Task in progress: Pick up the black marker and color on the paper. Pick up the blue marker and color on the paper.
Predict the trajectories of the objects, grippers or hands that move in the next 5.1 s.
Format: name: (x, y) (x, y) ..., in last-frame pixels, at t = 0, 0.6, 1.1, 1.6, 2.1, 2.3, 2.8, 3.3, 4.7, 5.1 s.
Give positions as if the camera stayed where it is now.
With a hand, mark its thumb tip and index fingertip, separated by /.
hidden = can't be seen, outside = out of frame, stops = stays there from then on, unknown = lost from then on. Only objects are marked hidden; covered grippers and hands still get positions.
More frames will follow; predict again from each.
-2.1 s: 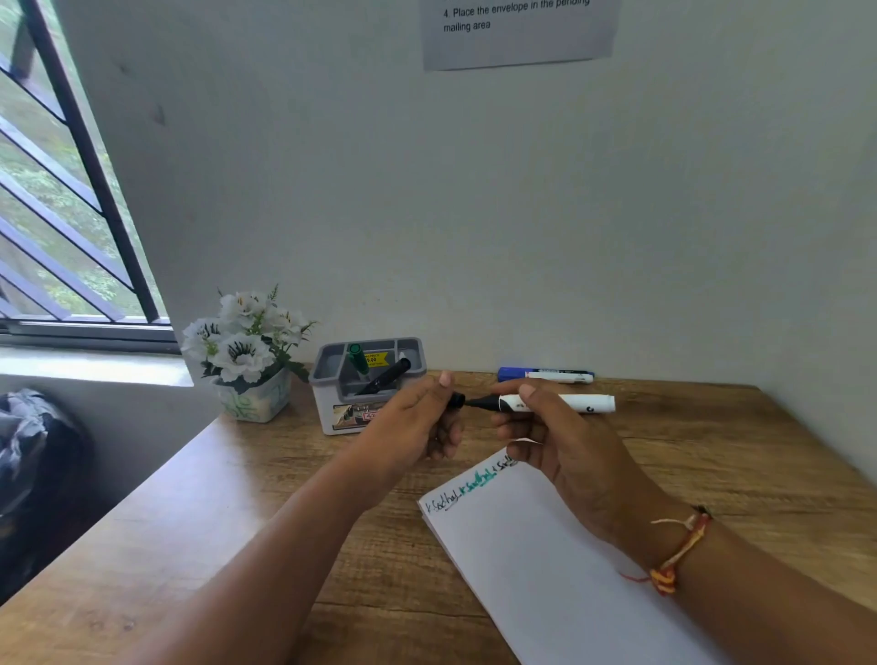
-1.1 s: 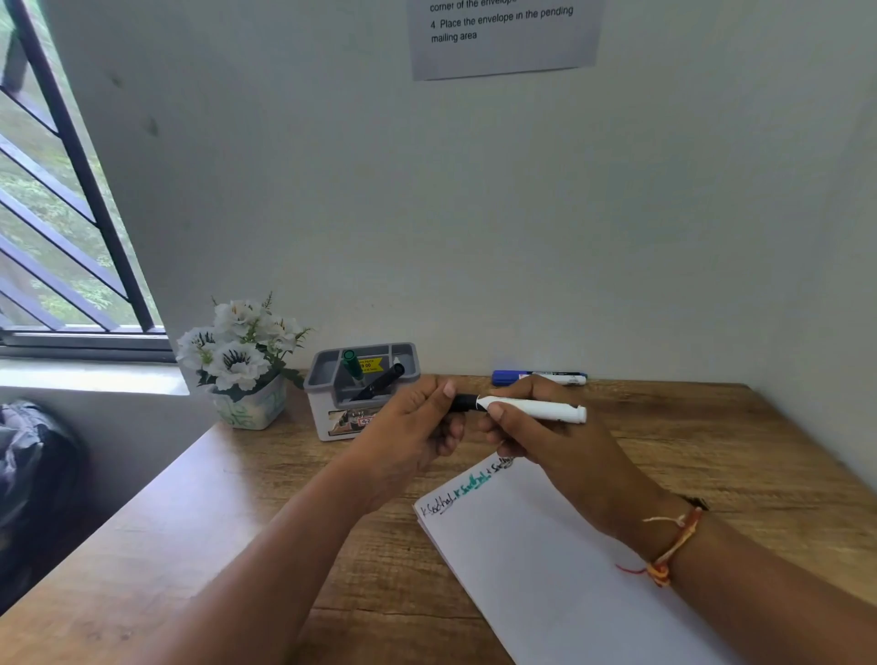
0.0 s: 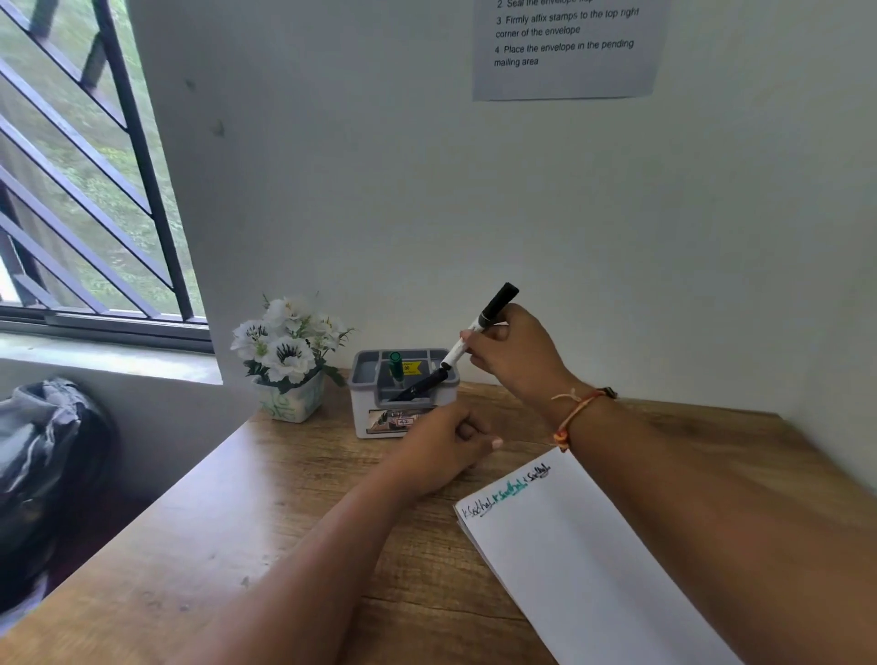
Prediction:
white marker with black cap: (478, 326) (449, 355) stops
white marker with blue cap: hidden hidden (564, 399) (548, 382) (557, 441) (554, 449) (555, 437) (584, 385) (601, 435) (599, 436)
left hand: (500, 439)/(489, 434) (501, 440)/(487, 432) (502, 444)/(490, 434) (504, 424)/(491, 411) (520, 417)/(521, 422) (524, 423)/(523, 430) (510, 406)/(511, 415) (517, 442)/(520, 448) (533, 498)/(543, 465) (533, 499)/(543, 465)
right hand: (462, 334)/(475, 326) (484, 357)/(485, 346) (562, 407)/(560, 388) (544, 387)/(543, 386) (526, 437)/(519, 418) (523, 439)/(516, 438) (540, 430)/(529, 420) (580, 406)/(567, 398) (565, 451)/(569, 460) (560, 448)/(569, 458)

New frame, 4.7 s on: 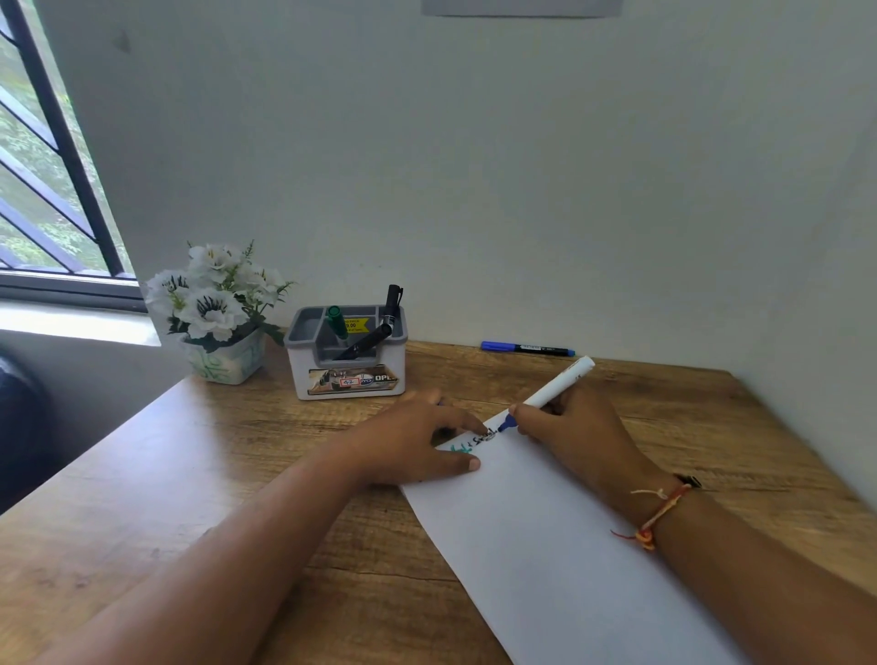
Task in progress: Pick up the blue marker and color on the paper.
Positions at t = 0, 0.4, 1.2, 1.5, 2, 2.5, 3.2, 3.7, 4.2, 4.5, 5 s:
white marker with blue cap: (550, 392) (548, 393) (553, 390) (555, 390) (560, 387) (558, 389) (567, 386) (566, 386) (589, 377) (601, 361) (548, 360)
left hand: (478, 457)/(492, 424) (478, 458)/(492, 423) (478, 456)/(491, 423) (480, 457)/(492, 423) (478, 457)/(491, 423) (478, 457)/(491, 422) (479, 458)/(492, 423) (479, 457)/(492, 424) (481, 456)/(494, 420) (449, 376)/(450, 367) (443, 350)/(459, 372)
right hand: (514, 409)/(517, 418) (509, 406)/(518, 416) (516, 409)/(525, 420) (519, 408)/(526, 419) (522, 405)/(528, 414) (522, 405)/(530, 416) (529, 403)/(539, 418) (530, 400)/(539, 416) (550, 381)/(548, 394) (564, 352)/(550, 355) (527, 348)/(506, 355)

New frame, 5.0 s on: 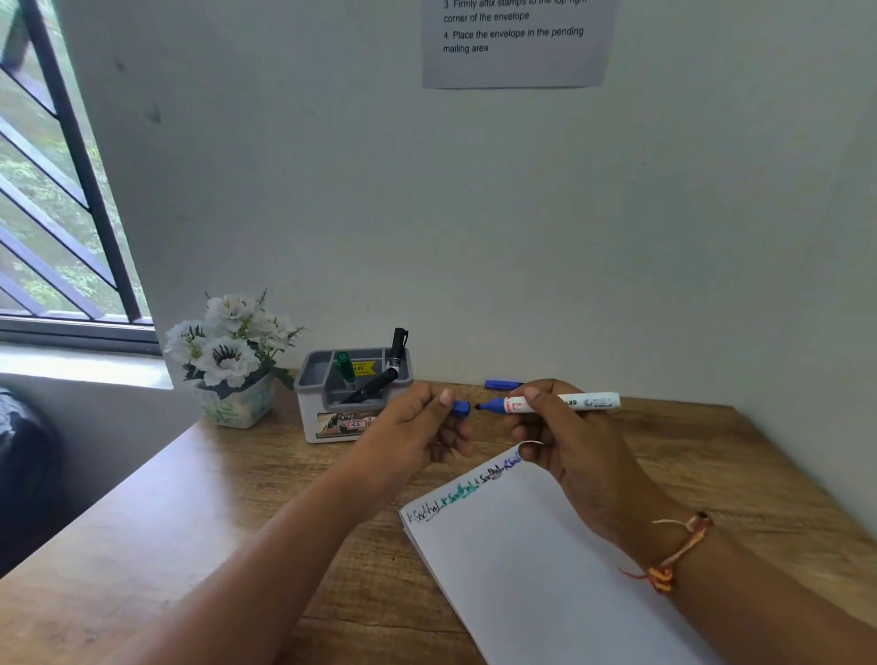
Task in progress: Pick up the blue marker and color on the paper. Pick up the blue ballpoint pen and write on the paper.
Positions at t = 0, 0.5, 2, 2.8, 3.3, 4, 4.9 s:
white marker with blue cap: (550, 403) (534, 410) (460, 316) (397, 357) stops
slim black pen with blue cap: (518, 385) (518, 385) (518, 385) (518, 385) (522, 391) (489, 415) (546, 432)
left hand: (448, 394)/(464, 414) (459, 400)/(475, 415) (452, 447)/(448, 438) (451, 446)/(448, 437) (455, 448)/(452, 439) (454, 404)/(452, 388) (484, 436)/(493, 431)
right hand: (529, 390)/(509, 399) (513, 399)/(497, 402) (452, 316)/(459, 310) (486, 364)/(487, 358) (528, 398)/(528, 386) (495, 418)/(491, 413) (498, 403)/(473, 431)

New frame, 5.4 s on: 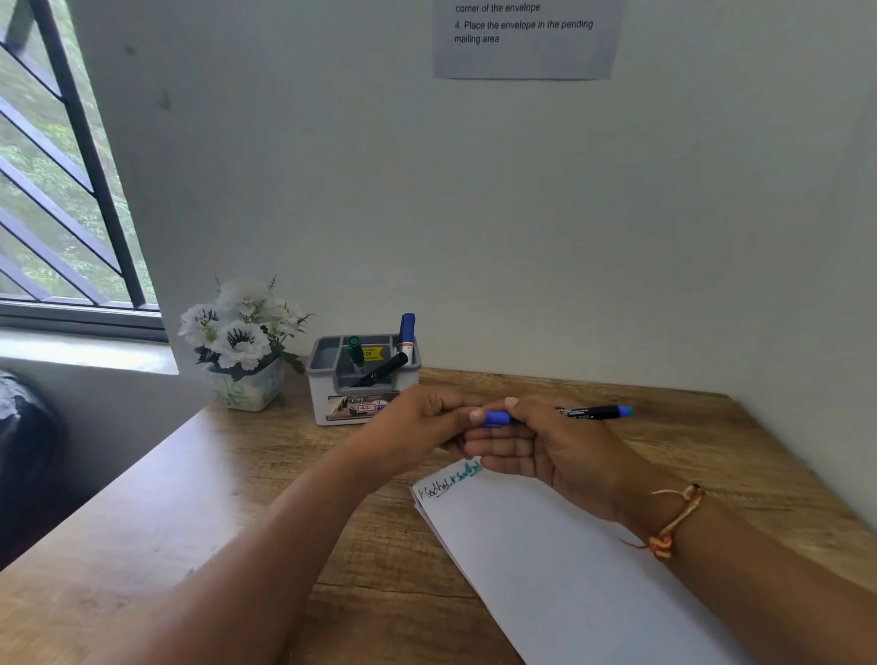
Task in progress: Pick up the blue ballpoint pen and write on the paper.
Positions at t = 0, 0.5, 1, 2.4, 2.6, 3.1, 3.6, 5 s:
slim black pen with blue cap: (554, 414) (621, 360) (549, 415) (481, 494) (482, 493) (486, 493) (484, 492) (496, 485)
left hand: (481, 412)/(501, 410) (451, 403)/(455, 408) (455, 408)/(450, 431) (425, 496)/(440, 476) stops
right hand: (506, 397)/(477, 416) (569, 343)/(542, 354) (502, 409)/(488, 428) (453, 502)/(462, 516) (450, 509)/(447, 519) (442, 509)/(455, 516) (445, 513)/(451, 517) (461, 500)/(459, 499)

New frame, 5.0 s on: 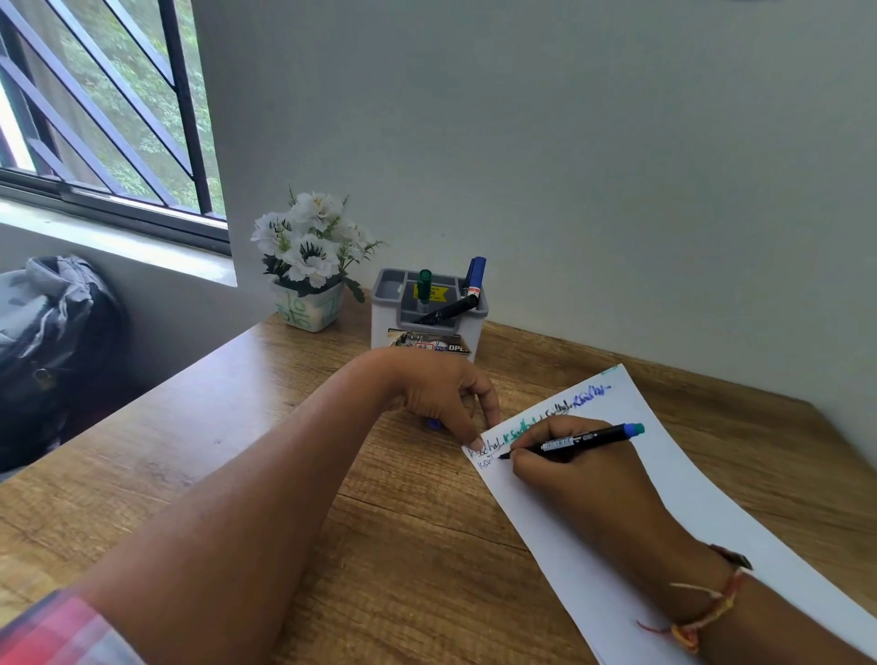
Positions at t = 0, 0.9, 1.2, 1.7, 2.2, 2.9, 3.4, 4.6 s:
slim black pen with blue cap: (573, 443) (578, 438) (597, 425) (613, 404) (634, 392) (600, 385) (597, 389) (514, 257)
left hand: (477, 442)/(494, 426) (479, 443)/(497, 426) (497, 410)/(494, 397) (506, 365)/(515, 360) (516, 355)/(527, 356) (536, 375)/(545, 361) (533, 372)/(545, 361) (497, 394)/(492, 381)
right hand: (515, 453)/(513, 451) (521, 452)/(522, 451) (541, 421)/(534, 421) (580, 384)/(565, 380) (620, 369)/(586, 366) (595, 372)/(577, 376) (582, 382)/(575, 379) (514, 249)/(527, 243)

